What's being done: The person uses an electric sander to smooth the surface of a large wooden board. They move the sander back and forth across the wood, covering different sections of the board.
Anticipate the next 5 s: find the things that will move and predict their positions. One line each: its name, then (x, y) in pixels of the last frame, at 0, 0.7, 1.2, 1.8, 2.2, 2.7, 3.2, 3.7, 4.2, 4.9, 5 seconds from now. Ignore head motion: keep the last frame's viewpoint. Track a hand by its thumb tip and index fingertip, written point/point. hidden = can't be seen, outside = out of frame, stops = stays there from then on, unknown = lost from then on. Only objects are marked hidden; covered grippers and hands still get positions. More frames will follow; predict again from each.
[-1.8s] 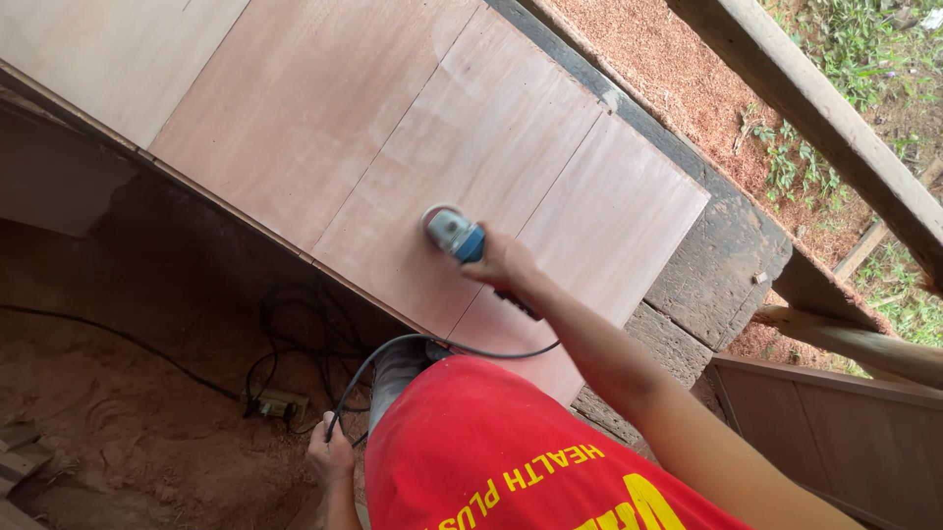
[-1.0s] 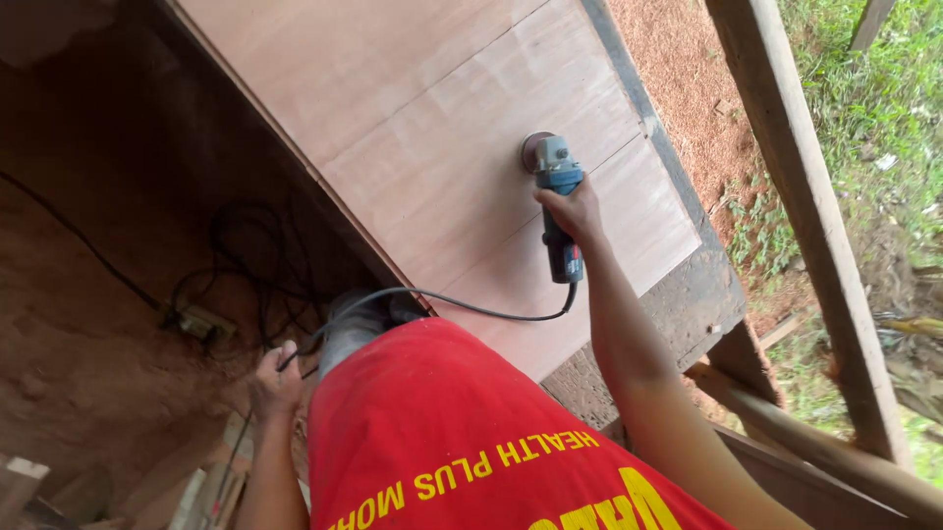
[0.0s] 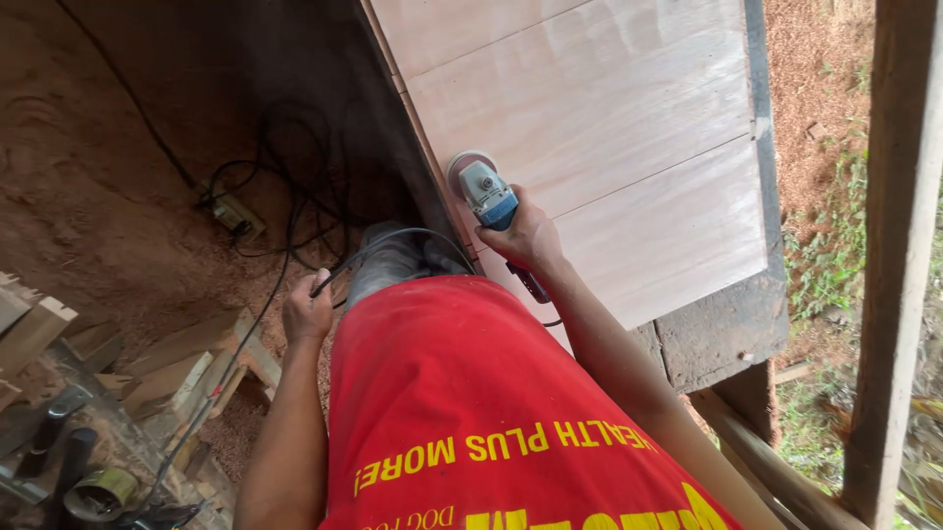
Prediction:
blue electric sander: (497, 211) (575, 213) (649, 199) (529, 241) (506, 173) (509, 131) (610, 105) (685, 94) (757, 100) (631, 127) (606, 135)
black power cord: (390, 236) (421, 238) (448, 252) (422, 245) (413, 243) (406, 257) (448, 229) (449, 242) (444, 208) stops
left hand: (324, 270)/(322, 279) (328, 261)/(326, 277) (335, 264)/(329, 274) (341, 257)/(338, 270) (337, 263)/(333, 274) (336, 265)/(334, 285) (344, 265)/(341, 279) (345, 271)/(343, 290) (342, 270)/(338, 280) (356, 263)/(354, 276) (352, 263)/(349, 275)
right hand: (479, 229)/(504, 191) (555, 223)/(583, 204) (629, 198)/(656, 191) (517, 262)/(542, 230) (499, 200)/(519, 167) (501, 156)/(526, 124) (590, 128)/(617, 105) (661, 100)/(692, 93) (744, 84)/(744, 95) (608, 136)/(638, 121) (583, 148)/(613, 129)

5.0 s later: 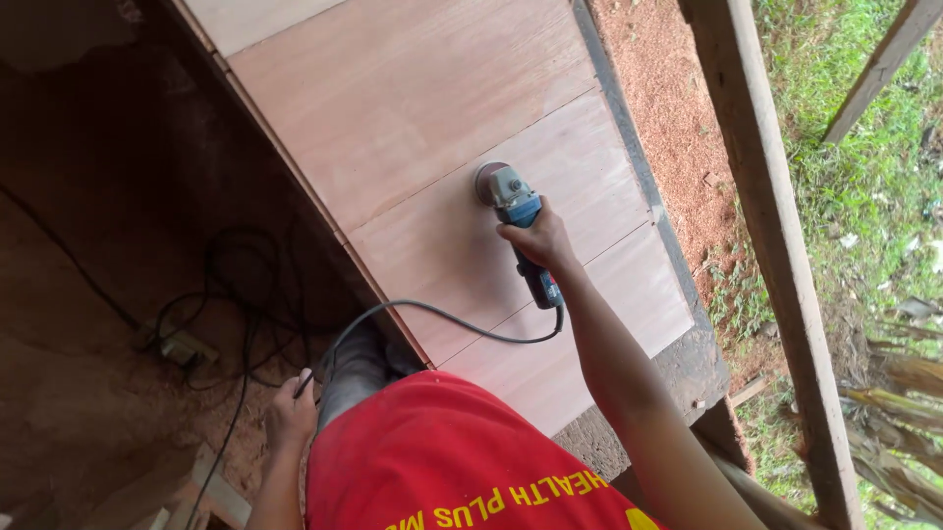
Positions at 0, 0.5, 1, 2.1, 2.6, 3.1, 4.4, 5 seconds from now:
blue electric sander: (520, 215) (440, 242) (390, 250) (566, 219) (473, 256) (422, 286) (501, 279) (564, 243)
black power cord: (392, 303) (360, 311) (343, 301) (392, 310) (369, 305) (351, 303) (383, 306) (401, 321)
left hand: (307, 372)/(307, 382) (296, 387)/(299, 400) (295, 387)/(297, 392) (302, 381)/(301, 389) (297, 381)/(297, 389) (297, 379)/(298, 381) (306, 369)/(306, 372) (294, 366)/(293, 373)
right hand: (502, 230)/(526, 207) (426, 264)/(445, 227) (383, 276)/(401, 229) (545, 222)/(560, 213) (456, 274)/(481, 246) (415, 309)/(432, 264) (491, 295)/(514, 267) (548, 255)/(574, 244)

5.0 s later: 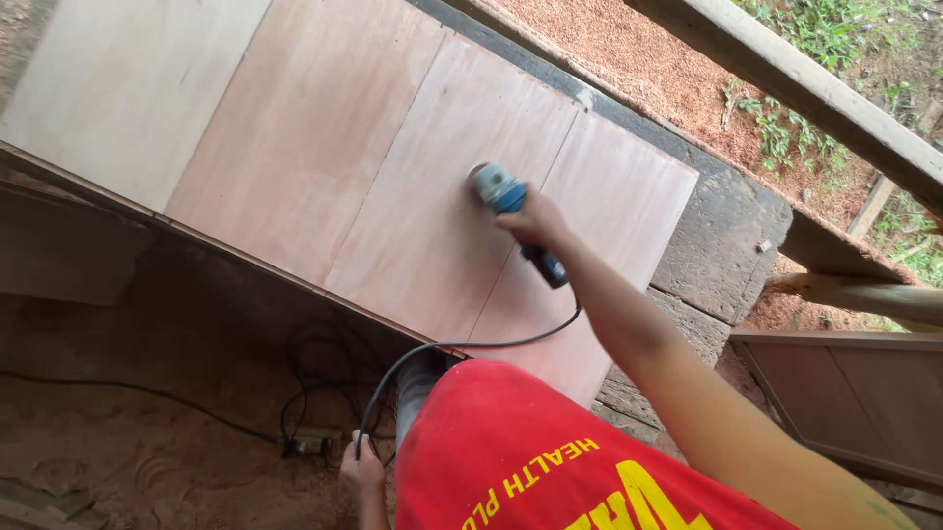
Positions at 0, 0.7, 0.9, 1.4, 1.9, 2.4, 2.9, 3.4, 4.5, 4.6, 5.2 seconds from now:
blue electric sander: (508, 202) (504, 205) (470, 219) (546, 138) (455, 176) (380, 257) (349, 296) (388, 245) (493, 121) (506, 105) (503, 106)
black power cord: (427, 346) (433, 332) (427, 337) (434, 345) (414, 328) (381, 346) (363, 360) (381, 352) (431, 334) (438, 336) (417, 330)
left hand: (357, 429)/(364, 435) (363, 418)/(373, 429) (353, 417)/(359, 427) (374, 434)/(385, 457) (370, 422)/(385, 436) (373, 443)/(387, 453) (368, 452)/(380, 454) (362, 451)/(370, 450) (374, 432)/(381, 449) (375, 427)/(381, 443) (371, 420)/(375, 429)
right hand: (497, 221)/(521, 196) (496, 228)/(511, 196) (470, 242)/(482, 204) (525, 146)/(543, 130) (446, 199)/(464, 169) (382, 284)/(388, 243) (354, 320)/(355, 277) (385, 270)/(393, 229) (480, 145)/(499, 112) (489, 127)/(511, 93) (486, 112)/(507, 95)

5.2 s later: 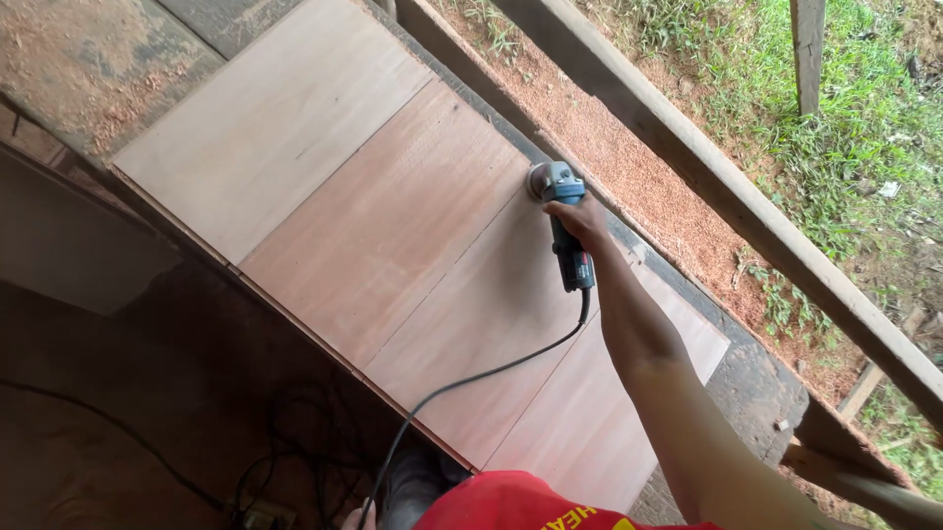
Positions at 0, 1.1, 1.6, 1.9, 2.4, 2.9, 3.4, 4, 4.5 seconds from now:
blue electric sander: (564, 203) (427, 331) (520, 257) (547, 244) (473, 310) (426, 362) (527, 269) (612, 328) (580, 342)
black power cord: (438, 392) (396, 392) (437, 392) (435, 385) (416, 383) (384, 398) (425, 398) (386, 408) (326, 464)
left hand: (373, 475)/(374, 487) (366, 495)/(371, 504) (378, 490)/(383, 497) (380, 488)/(389, 503) (380, 479)/(386, 484) (378, 479)/(387, 486) (377, 475)/(382, 481) (303, 524)/outside outside
right hand: (549, 205)/(569, 194) (426, 352)/(438, 312) (508, 273)/(531, 250) (531, 252)/(555, 237) (466, 332)/(483, 302) (430, 386)/(435, 346) (516, 287)/(537, 267) (610, 319)/(604, 315) (588, 330)/(563, 333)

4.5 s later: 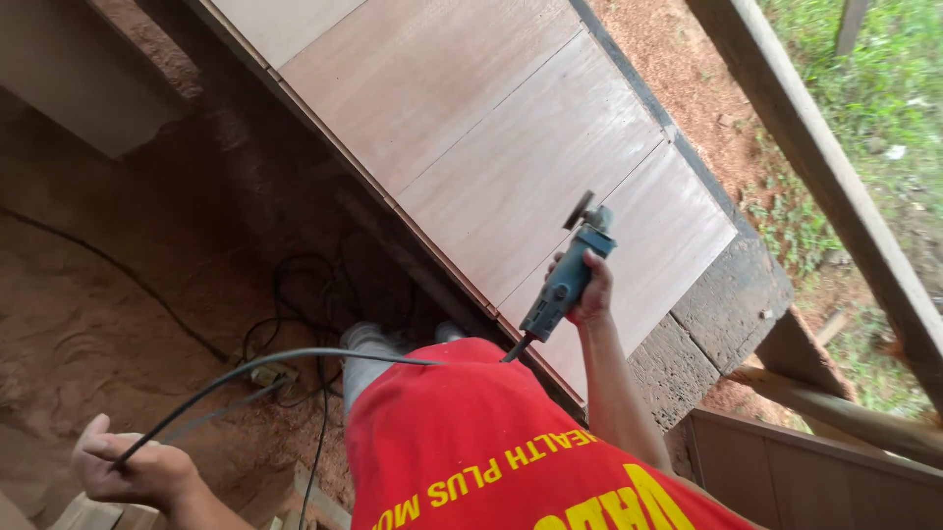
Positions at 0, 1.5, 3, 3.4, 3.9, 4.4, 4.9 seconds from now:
blue electric sander: (578, 262) (566, 188) (527, 199) (569, 170) (462, 199) (404, 242) (418, 229)
black power cord: (302, 352) (438, 314) (429, 305) (404, 270) (372, 306) (349, 318) (363, 308)
left hand: (94, 446)/(115, 422) (314, 356)/(312, 366) (316, 362)/(317, 367) (315, 365)/(317, 371) (304, 391)/(314, 412) (298, 396)/(309, 412) (299, 384)/(304, 398)
right hand: (589, 251)/(562, 251) (548, 194)/(572, 176) (509, 214)/(533, 182) (550, 163)/(573, 156) (444, 214)/(467, 190) (392, 263)/(410, 224) (408, 248)/(422, 207)

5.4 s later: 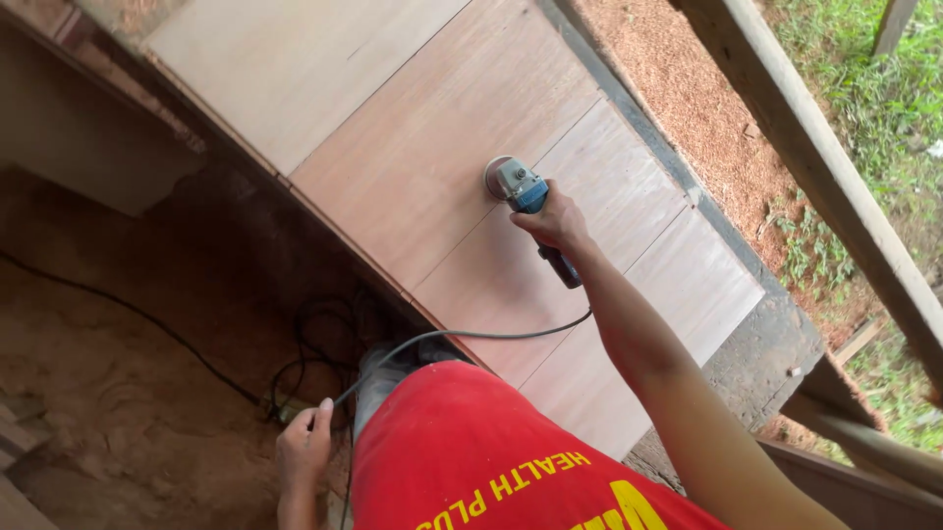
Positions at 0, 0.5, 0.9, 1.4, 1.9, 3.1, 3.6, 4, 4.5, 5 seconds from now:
blue electric sander: (530, 199) (582, 171) (635, 133) (602, 138) (550, 175) (387, 259) (400, 233) (446, 198) (514, 162) (564, 136)
black power cord: (439, 333) (460, 321) (468, 303) (446, 315) (440, 310) (343, 326) (348, 333) (362, 331) (420, 352) (448, 318)
left hand: (327, 400)/(323, 414) (352, 386)/(344, 394) (355, 373)/(347, 378) (332, 400)/(323, 406) (347, 400)/(344, 409) (318, 412)/(321, 417) (315, 412)/(315, 418) (316, 403)/(313, 406) (315, 408)/(315, 418) (350, 411)/(345, 418)
right hand: (515, 214)/(540, 190) (564, 192)/(590, 168) (613, 147)/(646, 133) (579, 142)/(605, 126) (532, 186)/(560, 164) (376, 281)/(395, 240) (385, 253)/(407, 215) (432, 219)/(455, 190) (498, 177)/(525, 155) (543, 154)/(572, 127)

